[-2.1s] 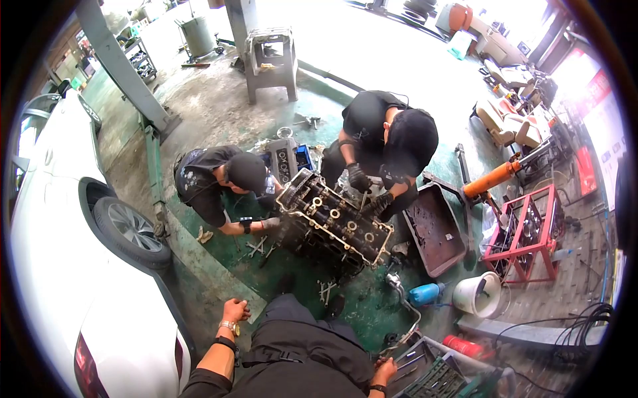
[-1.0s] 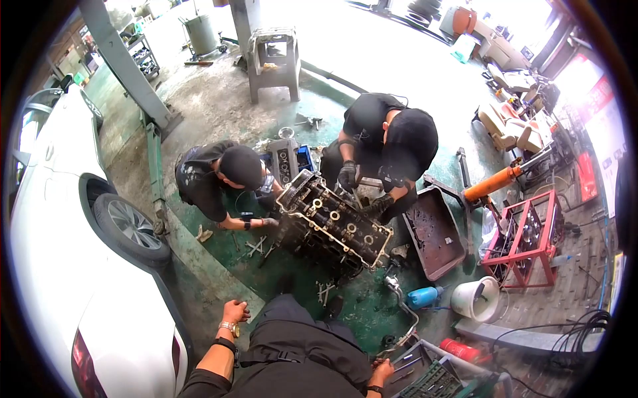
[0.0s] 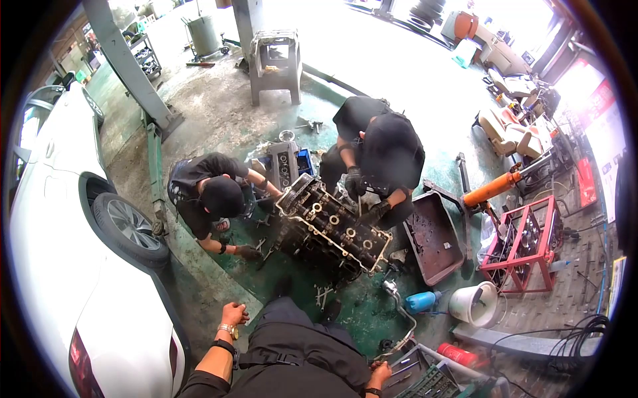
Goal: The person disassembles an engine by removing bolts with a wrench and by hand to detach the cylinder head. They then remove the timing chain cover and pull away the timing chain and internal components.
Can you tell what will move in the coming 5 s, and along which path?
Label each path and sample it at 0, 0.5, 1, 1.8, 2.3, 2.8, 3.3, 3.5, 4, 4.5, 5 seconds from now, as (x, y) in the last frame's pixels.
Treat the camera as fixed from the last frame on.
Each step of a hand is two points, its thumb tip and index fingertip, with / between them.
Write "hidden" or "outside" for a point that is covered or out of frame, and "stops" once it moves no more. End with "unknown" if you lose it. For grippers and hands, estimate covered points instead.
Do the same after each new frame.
small metal bolt: hidden hidden hidden hidden hidden hidden hidden hidden hidden (320, 284) (316, 306)
small black engine sensor: hidden hidden hidden hidden hidden hidden hidden hidden (391, 324) (336, 288) (320, 307)
left hand: (243, 302)/(243, 305) (244, 300)/(244, 303) (244, 300)/(244, 303) (246, 302)/(246, 304) (246, 301)/(246, 304) (246, 302)/(246, 305) (247, 301)/(247, 305) (246, 296)/(247, 299) (294, 257)/(295, 258) (319, 282)/(317, 284) (314, 304)/(316, 304)
right hand: (386, 359)/(381, 360) (386, 358)/(381, 359) (386, 357)/(381, 358) (388, 354)/(383, 355) (389, 353)/(383, 355) (389, 352)/(383, 353) (391, 350)/(386, 352) (394, 349)/(387, 351) (400, 314)/(396, 314) (343, 283)/(340, 283) (327, 301)/(323, 300)

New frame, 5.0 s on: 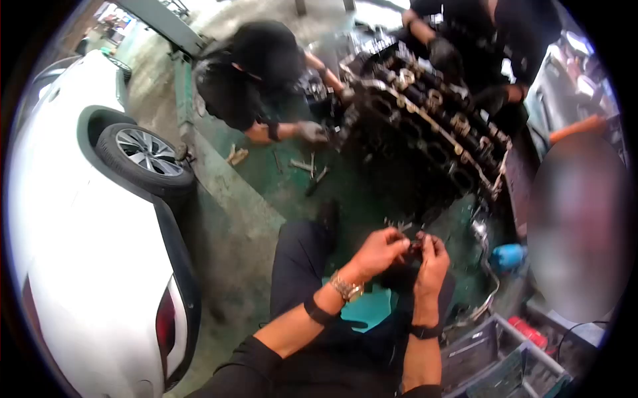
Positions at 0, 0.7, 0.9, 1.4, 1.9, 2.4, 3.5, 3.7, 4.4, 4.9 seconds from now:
small metal bolt: (410, 243) hidden hidden hidden (377, 258) (372, 252) (371, 247) stops
small black engine sensor: (417, 247) (471, 244) (487, 243) (529, 238) (517, 188) (500, 162) (491, 158) stops
left hand: (408, 240)/(409, 241) (429, 311)/(430, 308) (419, 307)/(422, 306) (384, 267)/(389, 271) (369, 256)/(372, 261) (367, 252)/(369, 256) (365, 248)/(367, 253) stops
right hand: (430, 235)/(422, 234) (453, 289)/(447, 284) (471, 287)/(467, 282) (521, 228)/(516, 229) (511, 181)/(510, 183) (492, 160)/(495, 157) (484, 153)/(489, 155) (482, 155)/(488, 154) stops

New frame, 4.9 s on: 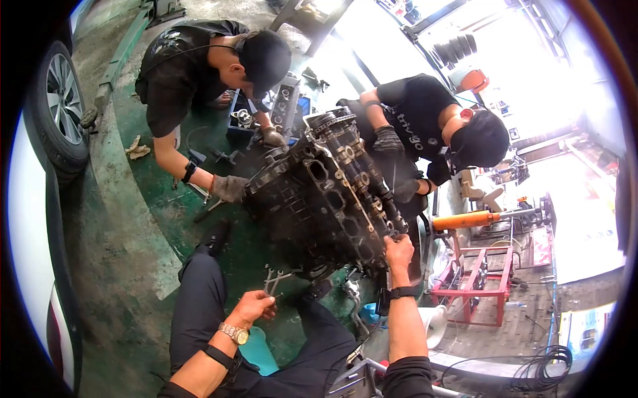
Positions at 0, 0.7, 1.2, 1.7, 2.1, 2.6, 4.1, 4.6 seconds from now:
right hand: (387, 234)/(396, 236) (391, 242)/(400, 237) (395, 238)/(397, 237) (394, 236)/(396, 235) (393, 234)/(401, 233) (395, 226)/(399, 228) (405, 239)/(406, 235) (400, 237)/(400, 229)

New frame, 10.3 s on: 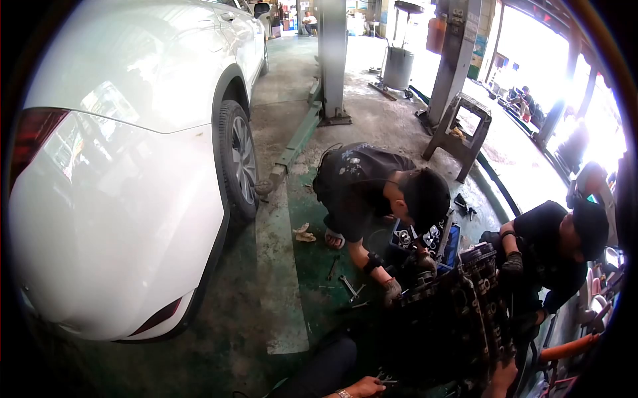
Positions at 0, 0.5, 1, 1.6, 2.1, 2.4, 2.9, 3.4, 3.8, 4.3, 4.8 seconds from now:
right hand: (501, 359)/(506, 358) (503, 356)/(505, 360) (501, 354)/(505, 358) (511, 353)/(513, 355) (506, 352)/(510, 352) (507, 352)/(510, 353) (508, 349)/(511, 354) (509, 346)/(508, 356) (509, 350)/(513, 355) (509, 347)/(510, 357) (502, 354)/(505, 358)

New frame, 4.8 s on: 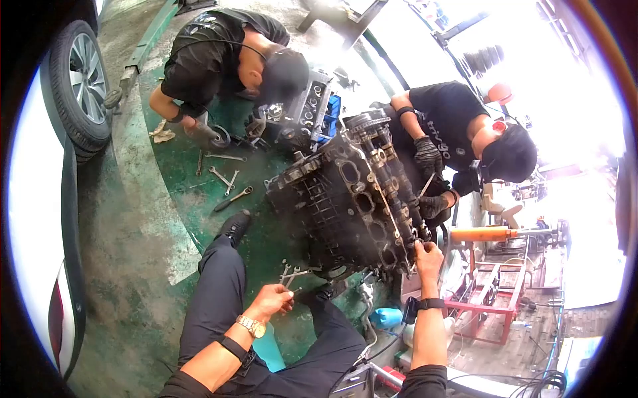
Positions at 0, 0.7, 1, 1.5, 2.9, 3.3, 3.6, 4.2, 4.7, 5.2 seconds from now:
small metal bolt: (297, 291) (298, 291) (297, 292) (298, 291) (298, 290) (298, 291) (296, 292) (298, 291) (331, 251) (343, 188)
left hand: (292, 291)/(291, 295) (292, 291)/(291, 295) (292, 291)/(292, 295) (292, 291)/(293, 295) (293, 290)/(293, 295) (293, 291)/(293, 296) (292, 291)/(292, 295) (292, 291)/(292, 296) (326, 250)/(324, 256) (336, 191)/(332, 193)

